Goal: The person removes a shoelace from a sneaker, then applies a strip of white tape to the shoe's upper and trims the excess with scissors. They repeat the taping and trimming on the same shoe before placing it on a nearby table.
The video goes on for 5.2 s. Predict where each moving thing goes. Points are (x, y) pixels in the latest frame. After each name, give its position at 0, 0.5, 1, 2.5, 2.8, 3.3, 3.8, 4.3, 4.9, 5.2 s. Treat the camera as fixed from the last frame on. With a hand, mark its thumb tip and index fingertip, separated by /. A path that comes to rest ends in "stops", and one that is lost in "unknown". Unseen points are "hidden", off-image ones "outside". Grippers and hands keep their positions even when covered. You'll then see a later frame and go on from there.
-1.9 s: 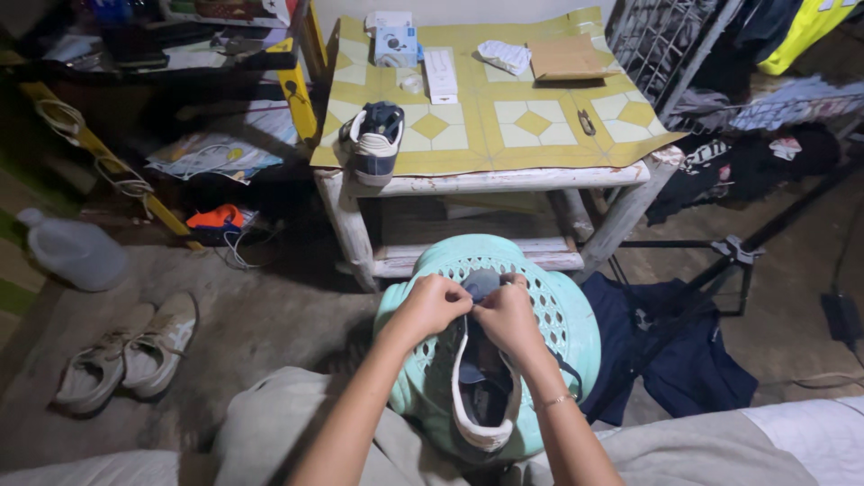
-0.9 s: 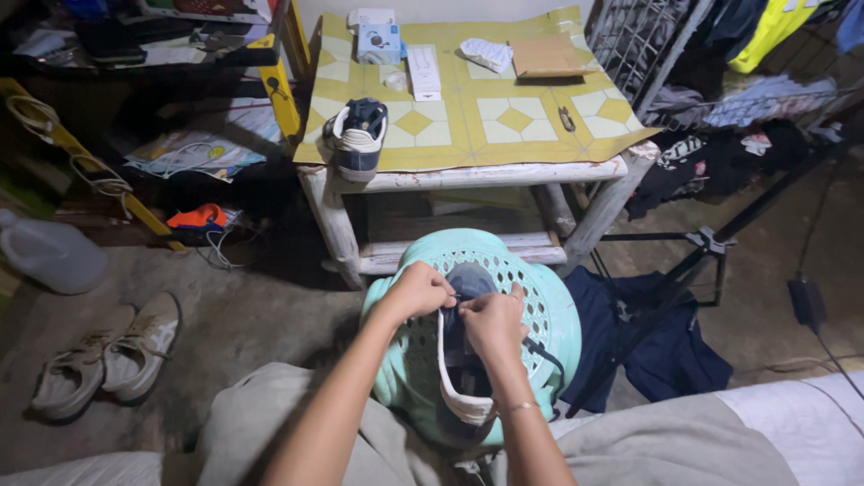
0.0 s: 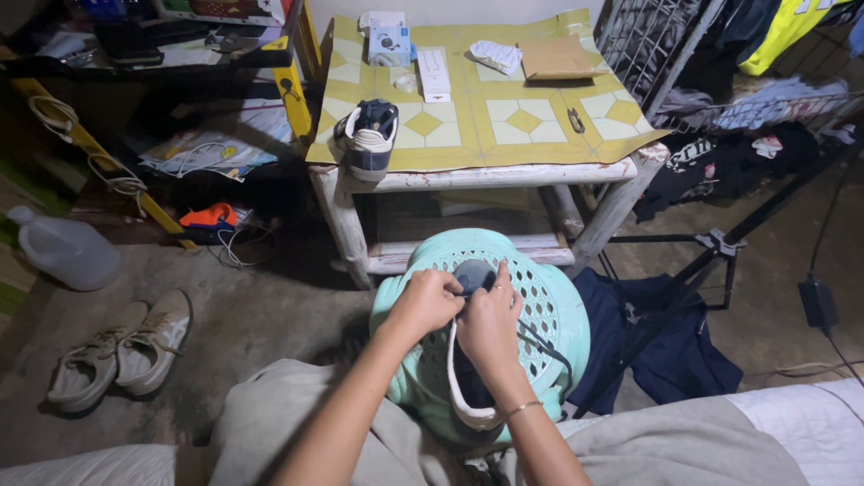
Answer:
navy sneaker with white stripes: (474, 358) (479, 353) (481, 346) (444, 311) (448, 310) (449, 305) (434, 307) (438, 298) stops
dark navy shoelace: (543, 347) (544, 346) (473, 300) (532, 302) (475, 369) (588, 320) (496, 257) (486, 237) (527, 317) (513, 317)
left hand: (458, 300)/(459, 290) (453, 292)/(457, 291) (460, 298)/(456, 281) (503, 358)/(513, 378) (460, 271)/(474, 282) (435, 285)/(441, 266) (422, 287)/(441, 263) (423, 281)/(434, 254) (462, 334)/(469, 346) (387, 295)/(401, 309)
right hand: (468, 310)/(478, 302) (469, 301)/(475, 303) (477, 302)/(478, 299) (594, 289)/(553, 311) (511, 422)/(498, 437) (615, 274)/(596, 252) (473, 239)/(481, 210) (512, 236)/(496, 246) (653, 241)/(634, 252) (658, 292)/(636, 300)

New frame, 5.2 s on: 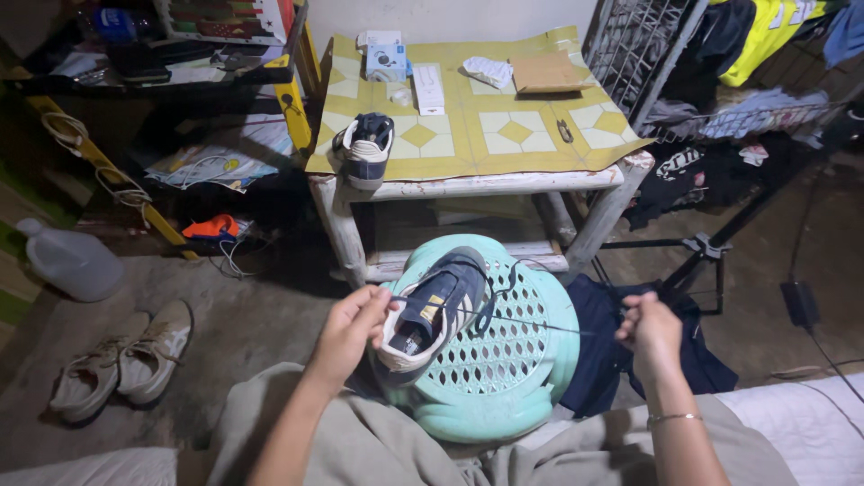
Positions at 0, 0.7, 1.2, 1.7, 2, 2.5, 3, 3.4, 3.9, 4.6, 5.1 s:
navy sneaker with white stripes: (435, 309) (435, 309) (435, 309) (446, 325) (442, 341) (439, 344) (441, 345) (442, 344) (441, 346) (439, 349) (432, 343)
dark navy shoelace: (506, 319) (498, 309) (492, 300) (513, 308) (515, 316) (512, 319) (511, 316) (521, 306) (517, 316) (500, 311) (488, 311)
left hand: (385, 297)/(398, 310) (448, 313)/(451, 322) (468, 309)/(465, 315) (444, 347)/(443, 330) (441, 368)/(436, 346) (466, 363)/(464, 343) (466, 360)/(466, 341) (463, 361)/(464, 342) (455, 349)/(467, 341) (450, 329)/(454, 328) (379, 301)/(378, 276)
right hand: (646, 295)/(626, 303) (545, 308)/(547, 320) (477, 328)/(466, 332) (503, 334)/(492, 339) (490, 357)/(490, 362) (486, 364)/(490, 367) (479, 353)/(497, 362) (476, 345)/(492, 351) (481, 351)/(491, 362) (480, 325)/(495, 351) (477, 320)/(502, 344)

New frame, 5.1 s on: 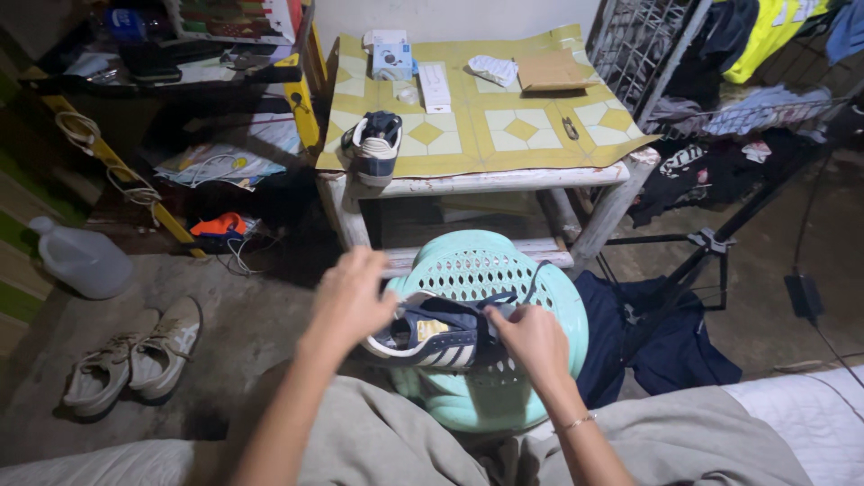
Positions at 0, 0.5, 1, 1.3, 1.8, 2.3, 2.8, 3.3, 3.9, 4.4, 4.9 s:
dark navy shoelace: (497, 300) (516, 280) (509, 267) (498, 266) (503, 282) (503, 275) (477, 274) stops
small roll of translucent white tape: (408, 94) (408, 94) (408, 94) (408, 94) (408, 94) (408, 94) (408, 94) (413, 86) (442, 127) (480, 234) (489, 315)
left hand: (389, 291)/(388, 266) (455, 306)/(462, 302) (495, 277)/(491, 252) (486, 262)/(483, 256) (476, 259)/(470, 257) (449, 191)/(453, 194) (442, 133)/(436, 117) (430, 106)/(422, 79) (446, 130)/(442, 121) (476, 229)/(473, 229) (479, 324)/(483, 315)
right hand: (485, 310)/(510, 334) (497, 281)/(498, 296) (503, 263)/(501, 269) (502, 261)/(495, 266) (486, 265)/(485, 260) (485, 212)/(480, 216) (499, 123)/(478, 117) (515, 127)/(485, 117) (505, 128)/(479, 120) (507, 228)/(482, 234) (506, 334)/(503, 324)

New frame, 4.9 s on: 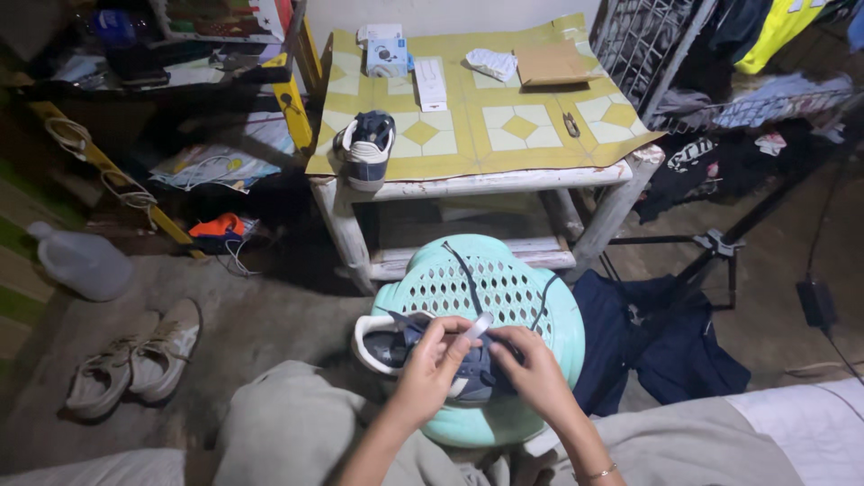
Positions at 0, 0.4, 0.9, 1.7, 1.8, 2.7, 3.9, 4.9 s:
small roll of translucent white tape: (478, 328) (499, 344) (494, 340) (497, 355) (494, 357) (489, 364) (487, 370) (496, 372)
left hand: (466, 339)/(470, 329) (495, 370)/(493, 347) (491, 358)/(484, 329) (486, 365)/(496, 351) (483, 364)/(494, 351) (472, 366)/(488, 356) (473, 359)/(488, 369) (476, 383)/(468, 377)
right hand: (494, 347)/(492, 336) (524, 348)/(505, 343) (508, 361)/(496, 350) (507, 355)/(497, 335) (504, 358)/(497, 337) (501, 362)/(494, 345) (498, 363)/(492, 348) (509, 365)/(502, 347)

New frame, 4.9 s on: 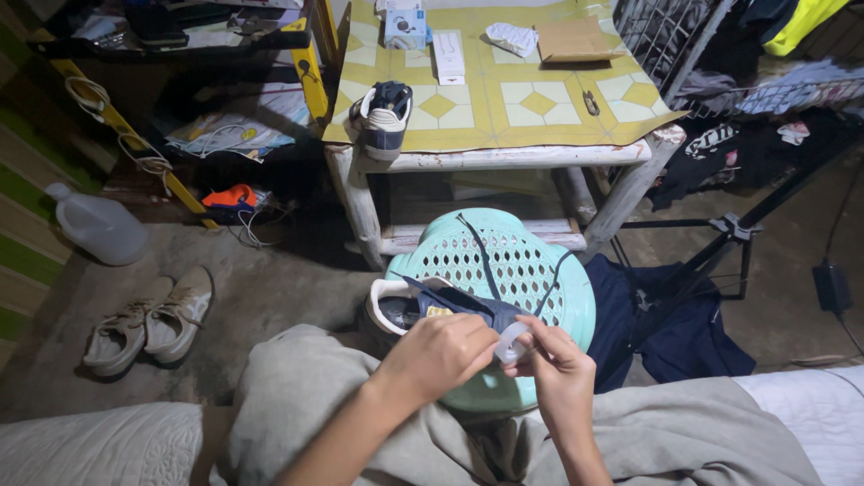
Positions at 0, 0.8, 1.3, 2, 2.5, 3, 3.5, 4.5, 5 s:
dark navy shoelace: (485, 257) (485, 257) (485, 257) (485, 257) (485, 257) (494, 275) (502, 254) (531, 329) (531, 334)
small roll of translucent white tape: (513, 343) (511, 349) (508, 349) (510, 334) (489, 301) (462, 288) (467, 286) (502, 367) (499, 368)
left hand: (494, 352)/(486, 346) (495, 353)/(486, 344) (490, 345)/(491, 336) (488, 328)/(486, 325) (474, 277)/(469, 274) (458, 272)/(454, 270) (462, 269)/(457, 267) (502, 348)/(498, 339) (496, 348)/(492, 340)
right hand: (526, 337)/(519, 319) (520, 341)/(514, 329) (520, 342)/(513, 330) (519, 330)/(510, 328) (506, 302)/(492, 311) (469, 219)/(481, 212) (494, 222)/(492, 226) (519, 343)/(511, 353) (517, 358)/(502, 358)

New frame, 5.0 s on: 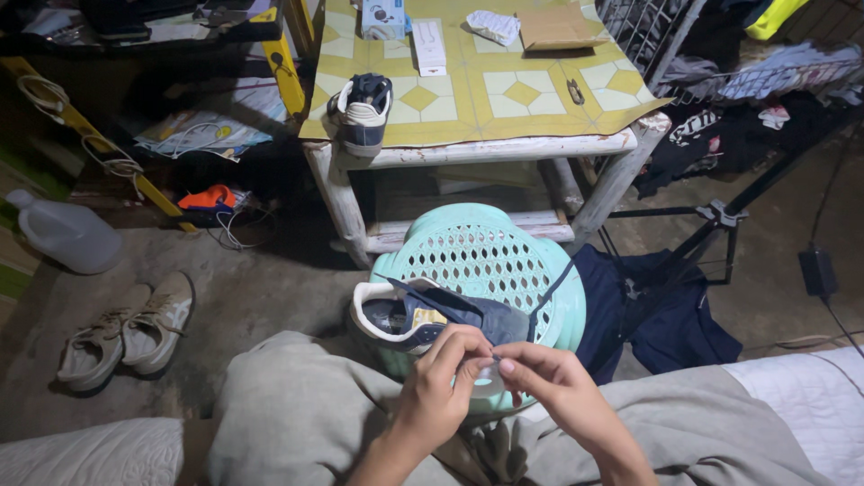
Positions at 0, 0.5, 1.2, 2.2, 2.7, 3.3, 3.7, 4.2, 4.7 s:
dark navy shoelace: (520, 340) (501, 349) (512, 344) (508, 344) (503, 343) (503, 348) stops
left hand: (483, 358)/(479, 350) (479, 361)/(469, 353) (495, 352)/(486, 347) (498, 354)/(483, 323) (500, 357)/(496, 338) (501, 359)/(498, 343) (500, 360)/(500, 348) stops
right hand: (506, 367)/(490, 365) (512, 359)/(503, 347) (524, 353)/(519, 337) (522, 350)/(517, 337) (522, 353)/(517, 336) (518, 357)/(520, 333) (518, 359)/(523, 329) (520, 362)/(523, 321) (518, 361)/(523, 321)

